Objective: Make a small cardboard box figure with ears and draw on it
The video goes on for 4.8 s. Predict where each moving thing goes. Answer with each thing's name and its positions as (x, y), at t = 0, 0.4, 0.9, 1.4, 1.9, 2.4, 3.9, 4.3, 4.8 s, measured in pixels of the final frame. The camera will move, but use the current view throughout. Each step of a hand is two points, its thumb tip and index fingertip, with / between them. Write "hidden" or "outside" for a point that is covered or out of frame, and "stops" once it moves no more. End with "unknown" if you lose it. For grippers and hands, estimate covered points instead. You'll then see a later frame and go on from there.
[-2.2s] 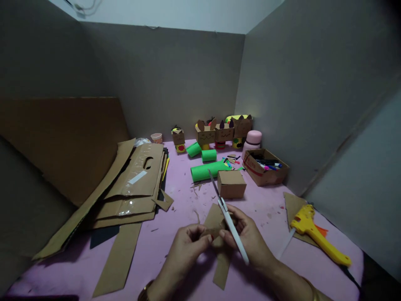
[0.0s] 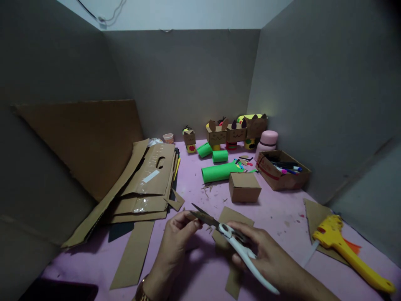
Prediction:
white-handled scissors: (231, 236) (233, 236) (233, 236) (233, 232) (232, 237) (231, 231) (246, 210) (250, 208) (228, 221)
small cardboard ear: (202, 219) (204, 219) (204, 218) (203, 221) (205, 227) (205, 225) (233, 237) (227, 234) (212, 223)
left hand: (201, 222)/(202, 221) (203, 223)/(204, 220) (203, 221)/(205, 221) (205, 223)/(207, 224) (206, 230)/(209, 228) (206, 228)/(207, 228) (234, 241)/(234, 236) (228, 236)/(226, 240) (216, 231)/(213, 225)
right hand: (236, 264)/(219, 229) (237, 263)/(220, 231) (236, 263)/(220, 238) (235, 255)/(221, 222) (237, 258)/(223, 240) (235, 250)/(222, 231) (237, 232)/(236, 201) (236, 225)/(239, 201) (231, 240)/(225, 212)

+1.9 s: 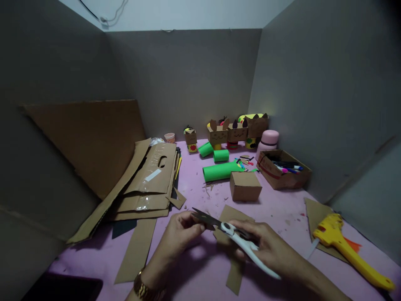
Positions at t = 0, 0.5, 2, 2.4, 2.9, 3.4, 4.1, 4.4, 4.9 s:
white-handled scissors: (233, 234) (232, 228) (246, 207) (250, 205) (229, 219) (242, 212) (248, 206) (247, 208) (241, 212)
small cardboard ear: (206, 224) (206, 222) (234, 234) (228, 231) (214, 220) (230, 231) (232, 234) (231, 234) (228, 235)
left hand: (207, 227)/(210, 225) (207, 224)/(208, 225) (235, 238)/(235, 233) (229, 233)/(227, 237) (217, 228)/(215, 223) (231, 236)/(231, 238) (234, 244)/(231, 235) (233, 243)/(232, 246) (235, 245)/(231, 229)
right hand: (238, 255)/(224, 237) (236, 246)/(223, 228) (237, 229)/(236, 200) (237, 223)/(239, 199) (231, 237)/(226, 210) (233, 237)/(235, 205) (236, 227)/(242, 204) (234, 228)/(241, 204) (230, 232)/(237, 206)

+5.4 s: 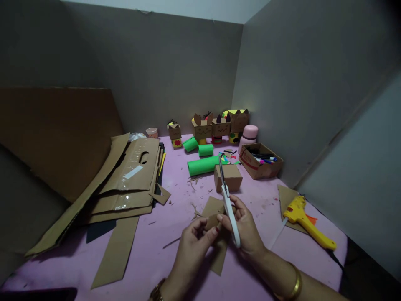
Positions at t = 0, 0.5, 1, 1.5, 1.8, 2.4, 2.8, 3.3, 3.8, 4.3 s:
white-handled scissors: (227, 201) (225, 202) (229, 204) (231, 204) (228, 199) (221, 211) (225, 204) (226, 205) (223, 206) (222, 206)
left hand: (220, 229)/(218, 221) (216, 226)/(217, 228) (211, 230)/(212, 227) (214, 232)/(215, 229) (215, 228)/(213, 235) (214, 231)/(216, 233) (212, 225)/(213, 222) (206, 219)/(209, 226) (214, 226)/(212, 224) (211, 224)/(210, 223)
right hand: (215, 220)/(223, 196) (213, 220)/(220, 197) (216, 231)/(223, 197) (216, 225)/(225, 197) (218, 219)/(223, 194) (214, 232)/(213, 204) (214, 227)/(219, 199) (214, 225)/(220, 199) (212, 227)/(219, 200) (210, 226)/(218, 201)

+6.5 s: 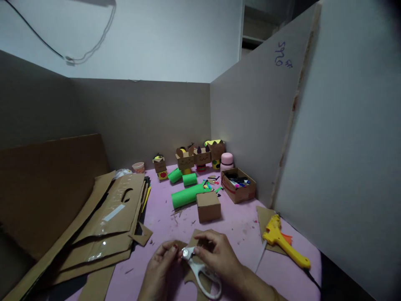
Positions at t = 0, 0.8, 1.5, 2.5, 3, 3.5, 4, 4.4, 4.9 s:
small cardboard ear: (183, 249) (202, 243) (202, 228) (203, 199) stops
small cardboard ear: hidden (205, 238) (208, 223) (217, 199) stops
left hand: (182, 244)/(180, 244) (208, 242)/(209, 246) (206, 227)/(205, 229) (204, 200)/(202, 200) (202, 200)/(201, 200) stops
right hand: (194, 249)/(192, 239) (203, 235)/(200, 230) (209, 216)/(209, 218) (219, 195)/(218, 196) (220, 194)/(219, 195) (222, 194)/(220, 193) (219, 196)/(217, 194) stops

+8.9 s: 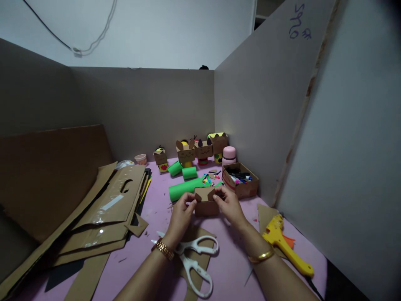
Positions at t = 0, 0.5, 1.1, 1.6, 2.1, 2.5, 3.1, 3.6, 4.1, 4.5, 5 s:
small cardboard ear: (198, 197) (197, 198) (198, 199) (197, 199) (197, 199) (198, 199) (198, 201) (197, 202) (197, 204) (200, 210) (200, 212)
left hand: (196, 200)/(198, 200) (197, 201)/(199, 200) (198, 202)/(199, 201) (197, 202)/(198, 201) (197, 202)/(199, 201) (197, 201)/(198, 201) (197, 204)/(201, 203) (197, 204)/(201, 206) (195, 206)/(201, 207) (195, 209)/(202, 211) (195, 209)/(202, 211)

